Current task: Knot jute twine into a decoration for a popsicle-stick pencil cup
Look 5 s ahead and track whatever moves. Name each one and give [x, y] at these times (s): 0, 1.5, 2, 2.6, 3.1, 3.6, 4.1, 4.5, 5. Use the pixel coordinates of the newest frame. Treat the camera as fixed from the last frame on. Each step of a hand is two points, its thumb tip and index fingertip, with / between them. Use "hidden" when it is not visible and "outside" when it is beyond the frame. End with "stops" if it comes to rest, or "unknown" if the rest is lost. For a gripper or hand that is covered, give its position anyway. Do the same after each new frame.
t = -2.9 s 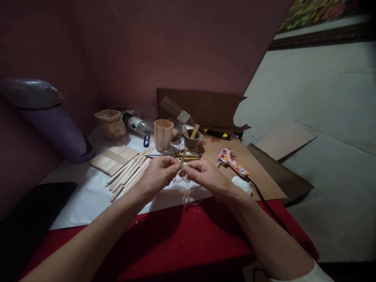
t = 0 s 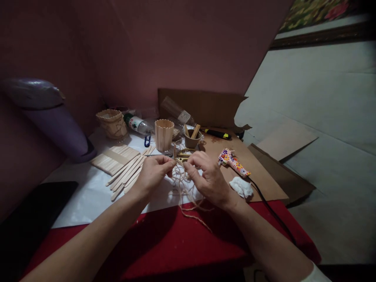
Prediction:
length of jute twine: [183, 180] [182, 170] [187, 169] [211, 173] [185, 170] [184, 172] [185, 176] [184, 176] [172, 181]
left hand: [178, 162]/[175, 169] [184, 164]/[179, 172] [186, 173]/[185, 177] [214, 229]/[198, 234] [189, 165]/[190, 164] [187, 167]/[187, 172] [186, 168]/[181, 172] [182, 166]/[178, 171] [169, 157]/[163, 160]
right hand: [186, 164]/[189, 174] [183, 165]/[188, 174] [185, 162]/[190, 169] [208, 141]/[209, 148] [185, 159]/[189, 170] [184, 166]/[191, 175] [189, 169]/[187, 174] [189, 168]/[191, 176] [184, 212]/[179, 218]

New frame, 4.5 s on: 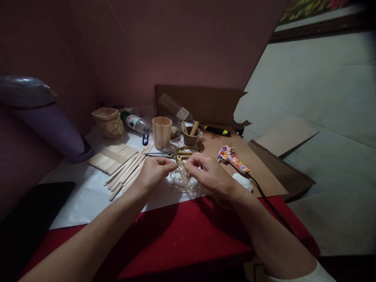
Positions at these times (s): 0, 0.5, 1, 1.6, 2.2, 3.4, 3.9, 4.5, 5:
length of jute twine: [182, 174] [170, 180] [181, 166] [180, 169] [186, 175] [194, 173] [184, 179] [182, 177] [182, 175]
left hand: [180, 164]/[176, 169] [167, 156]/[161, 159] [185, 162]/[179, 166] [180, 156]/[175, 163] [185, 161]/[179, 167] [197, 188]/[194, 194] [187, 166]/[187, 171] [185, 166]/[179, 171] [179, 165]/[176, 168]
right hand: [187, 166]/[189, 173] [182, 210]/[178, 217] [176, 164]/[177, 172] [185, 157]/[186, 169] [186, 157]/[185, 167] [188, 156]/[190, 161] [180, 164]/[186, 173] [185, 164]/[188, 173] [189, 167]/[189, 174]

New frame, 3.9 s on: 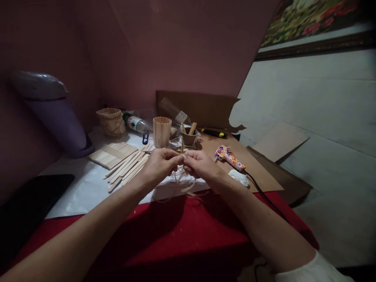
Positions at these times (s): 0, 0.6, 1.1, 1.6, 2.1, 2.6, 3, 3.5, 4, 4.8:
length of jute twine: [182, 169] [181, 169] [181, 167] [182, 167] [173, 169] [180, 152] [178, 155] [179, 162] [187, 159] [172, 167]
left hand: [186, 156]/[185, 162] [183, 157]/[178, 162] [178, 157]/[175, 161] [176, 155]/[170, 159] [172, 151]/[168, 154] [170, 148]/[165, 153] [183, 149]/[176, 156] [183, 153]/[178, 161] [189, 164]/[189, 170] [169, 137]/[169, 149]
right hand: [179, 155]/[185, 165] [184, 156]/[186, 165] [187, 160]/[187, 167] [188, 145]/[191, 155] [175, 177]/[180, 186] [210, 134]/[215, 140] [179, 145]/[176, 145] [177, 155]/[182, 167] [184, 147]/[186, 157] [172, 163]/[176, 173]

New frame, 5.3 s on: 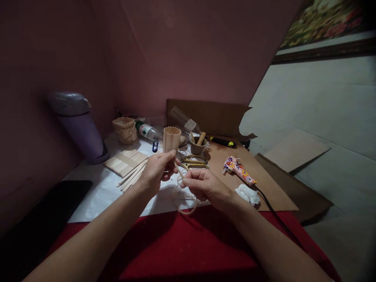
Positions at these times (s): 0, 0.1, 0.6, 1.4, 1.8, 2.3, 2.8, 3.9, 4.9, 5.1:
length of jute twine: [182, 183] [181, 183] [189, 173] [188, 178] [187, 177] [185, 175] [188, 174] [203, 184] [189, 177] [191, 178]
left hand: [176, 152]/[179, 163] [176, 149]/[181, 162] [191, 172]/[190, 176] [189, 172]/[184, 177] [186, 169]/[181, 173] [180, 162]/[175, 166] [193, 172]/[189, 177] [210, 193]/[199, 202] [194, 171]/[188, 178] [195, 173]/[189, 177]
right hand: [183, 180]/[187, 188] [184, 180]/[187, 188] [188, 172]/[192, 179] [196, 176]/[190, 179] [194, 166]/[199, 178] [193, 172]/[199, 181] [186, 168]/[189, 181] [194, 165]/[197, 172] [193, 174]/[195, 184] [195, 175]/[196, 186]

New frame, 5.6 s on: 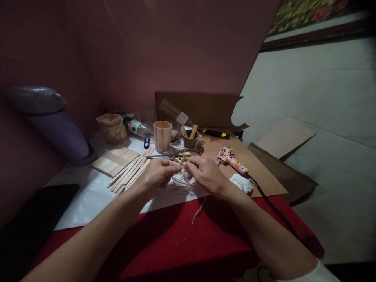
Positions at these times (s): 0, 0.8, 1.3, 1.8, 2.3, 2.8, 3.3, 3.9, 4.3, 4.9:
length of jute twine: [184, 174] [173, 175] [184, 170] [180, 169] [186, 162] [181, 166] [181, 170] [180, 169] [175, 171] [177, 171]
left hand: [184, 166]/[177, 172] [173, 160]/[170, 164] [176, 159]/[172, 163] [182, 163]/[178, 166] [166, 156]/[160, 161] [183, 161]/[177, 169] [184, 163]/[179, 170] [184, 159]/[182, 164] [175, 156]/[174, 164] [177, 155]/[176, 165]
right hand: [188, 164]/[192, 174] [176, 187]/[184, 192] [192, 153]/[196, 154] [180, 168]/[181, 170] [218, 144]/[214, 140] [181, 164]/[183, 173] [183, 165]/[187, 172] [183, 173]/[189, 177] [180, 173]/[184, 178] [180, 172]/[185, 178]

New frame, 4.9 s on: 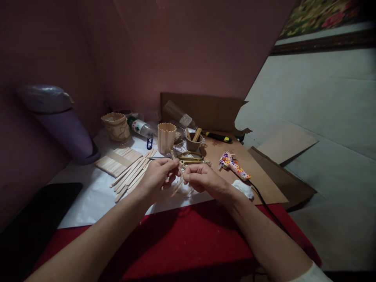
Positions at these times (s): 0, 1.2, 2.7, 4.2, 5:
length of jute twine: [181, 175] [189, 172] [190, 185] [188, 184] [187, 178]
left hand: [182, 160]/[180, 169] [188, 178]/[191, 180] [186, 171]/[190, 170] [183, 167]/[180, 174] [181, 164]/[175, 167]
right hand: [184, 177]/[188, 183] [187, 167]/[195, 174] [186, 173]/[191, 176] [191, 173]/[190, 173] [191, 163]/[190, 170]

